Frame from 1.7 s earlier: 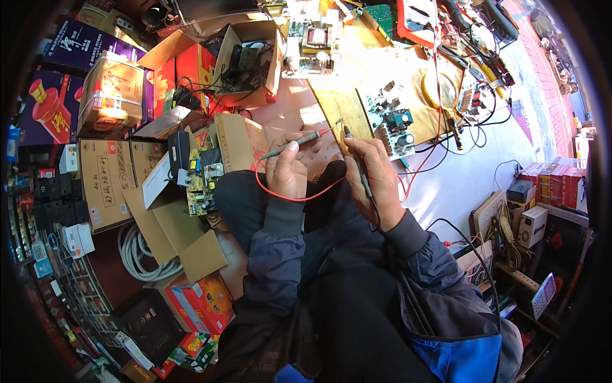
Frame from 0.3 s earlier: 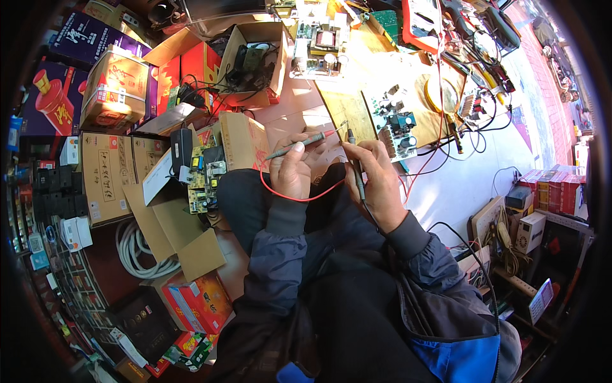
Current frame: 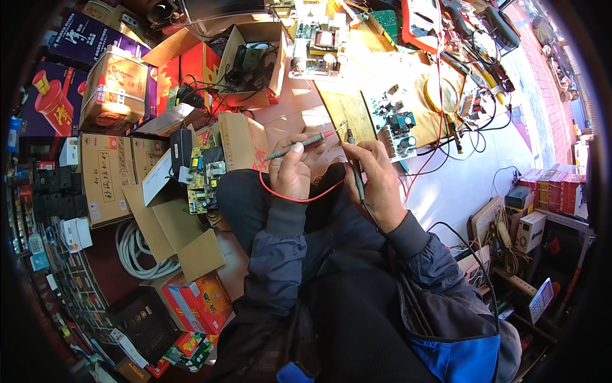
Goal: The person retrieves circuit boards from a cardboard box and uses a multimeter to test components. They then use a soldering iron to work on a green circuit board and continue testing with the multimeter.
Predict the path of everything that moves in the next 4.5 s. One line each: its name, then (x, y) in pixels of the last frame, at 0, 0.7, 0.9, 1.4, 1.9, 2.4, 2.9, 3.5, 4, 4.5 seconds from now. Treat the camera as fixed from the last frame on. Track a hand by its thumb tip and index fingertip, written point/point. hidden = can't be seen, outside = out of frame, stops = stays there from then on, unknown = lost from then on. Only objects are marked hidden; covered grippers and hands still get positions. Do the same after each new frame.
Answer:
grey test probe with red tip and lead: (300, 145) (302, 146) (302, 145) (306, 141) (300, 147) (292, 146) (293, 147) (306, 178) (332, 209) (333, 212)
grey test probe with black tip and lead: (356, 167) (357, 168) (357, 166) (364, 166) (356, 171) (346, 168) (355, 170) (391, 205) (392, 210) (417, 227)
left hand: (295, 147)/(304, 139) (300, 147)/(307, 139) (303, 146)/(309, 137) (306, 139)/(316, 133) (299, 146)/(308, 138) (292, 148)/(295, 140) (288, 152)/(292, 139) (308, 169)/(320, 173) (343, 209)/(358, 197) (338, 207)/(354, 185)
right hand: (350, 168)/(349, 146) (351, 168)/(348, 147) (356, 165)/(351, 146) (357, 160)/(351, 141) (353, 171)/(348, 147) (343, 174)/(341, 149) (349, 172)/(349, 150) (367, 197)/(373, 180) (365, 207)/(375, 189) (388, 213)/(388, 205)

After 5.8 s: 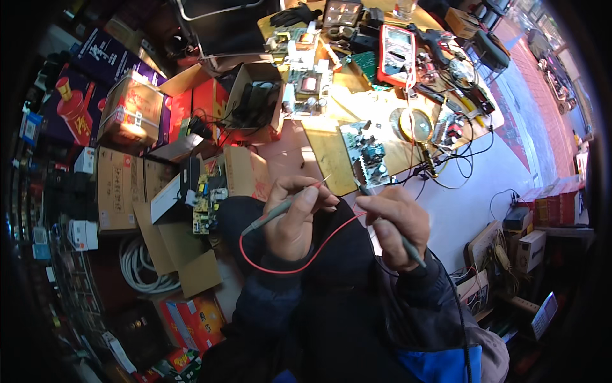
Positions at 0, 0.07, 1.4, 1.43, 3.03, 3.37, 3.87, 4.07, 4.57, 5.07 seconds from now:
red digital multimeter: (397, 56) (397, 56) (397, 56) (397, 56) (397, 56) (395, 55) (456, 70) (479, 153) (412, 253) (405, 247)
grey test probe with red tip and lead: (284, 206) (283, 208) (288, 213) (289, 212) (309, 226) (301, 232) (312, 235) (351, 235) (352, 271) (349, 265)
grey test probe with black tip and lead: (392, 227) (383, 228) (372, 232) (373, 231) (345, 214) (335, 216) (337, 221) (377, 220) (373, 259) (369, 254)
left hand: (305, 194)/(310, 186) (309, 193)/(311, 185) (310, 199)/(313, 191) (310, 199)/(313, 191) (337, 222)/(329, 189) (331, 226)/(319, 190) (340, 232)/(334, 199) (386, 234)/(378, 194) (395, 269)/(389, 238) (390, 262)/(384, 235)
right hand: (392, 214)/(380, 185) (366, 223)/(356, 203) (352, 225)/(344, 207) (353, 225)/(344, 207) (412, 139)/(421, 106) (391, 65)/(420, 62) (457, 110)/(466, 85) (470, 199)/(487, 159) (417, 288)/(416, 249) (403, 287)/(407, 248)

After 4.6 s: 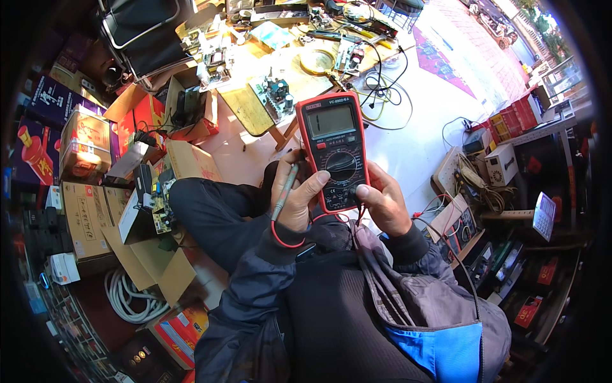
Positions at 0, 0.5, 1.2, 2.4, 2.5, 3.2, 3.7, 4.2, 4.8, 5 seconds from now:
red digital multimeter: (335, 150) (328, 151) (311, 161) (301, 155) (299, 154) (302, 159) (303, 157) (296, 145) (337, 73) (321, 69)
grey test probe with red tip and lead: (285, 191) (283, 189) (275, 203) (272, 208) (271, 207) (264, 205) (261, 200) (253, 196) (249, 196) (248, 199)
grey test probe with black tip and lead: (301, 172) (298, 172) (287, 185) (280, 186) (279, 185) (278, 182) (276, 175) (269, 169) (260, 178) (258, 180)
left hand: (326, 173)/(312, 150) (321, 172)/(309, 152) (308, 185)/(295, 170) (303, 182)/(285, 166) (301, 181)/(284, 165) (294, 180)/(287, 165) (292, 174)/(287, 161) (286, 169)/(280, 154) (278, 173)/(266, 156) (274, 177)/(266, 164)
right hand: (360, 188)/(348, 158) (346, 193)/(339, 160) (325, 183)/(324, 169) (316, 175)/(321, 168) (315, 176)/(320, 166) (325, 180)/(310, 168) (335, 154)/(334, 131) (317, 186)/(310, 148) (344, 99)/(342, 85) (325, 83)/(326, 76)

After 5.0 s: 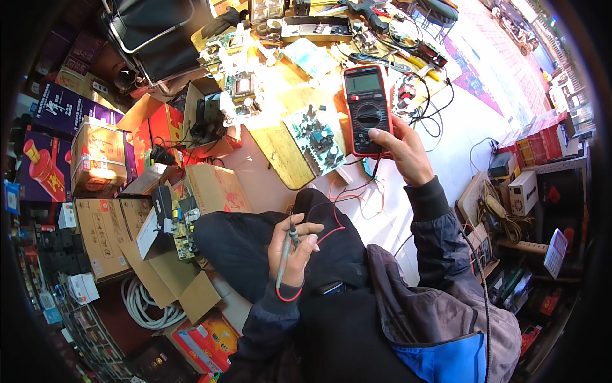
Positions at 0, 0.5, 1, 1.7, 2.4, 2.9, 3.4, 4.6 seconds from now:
grey test probe with red tip and lead: (284, 258) (283, 254) (284, 249) (261, 250) (261, 244) (246, 202) (251, 194) (252, 191)
grey test probe with black tip and lead: (295, 237) (294, 231) (306, 226) (325, 223) (345, 211) (330, 210) (334, 191) (305, 172)
left hand: (312, 236)/(302, 218) (309, 229)/(303, 213) (303, 220)/(302, 196) (268, 222)/(274, 210) (270, 219)/(273, 207) (260, 178)/(261, 173) (265, 172)/(267, 165) (261, 172)/(270, 164)
right hand: (373, 131)/(372, 116) (383, 136)/(393, 115) (320, 256)/(316, 239) (349, 246)/(345, 239) (358, 241)/(349, 215) (353, 275)/(334, 205) (358, 209)/(344, 189) (315, 191)/(309, 175)

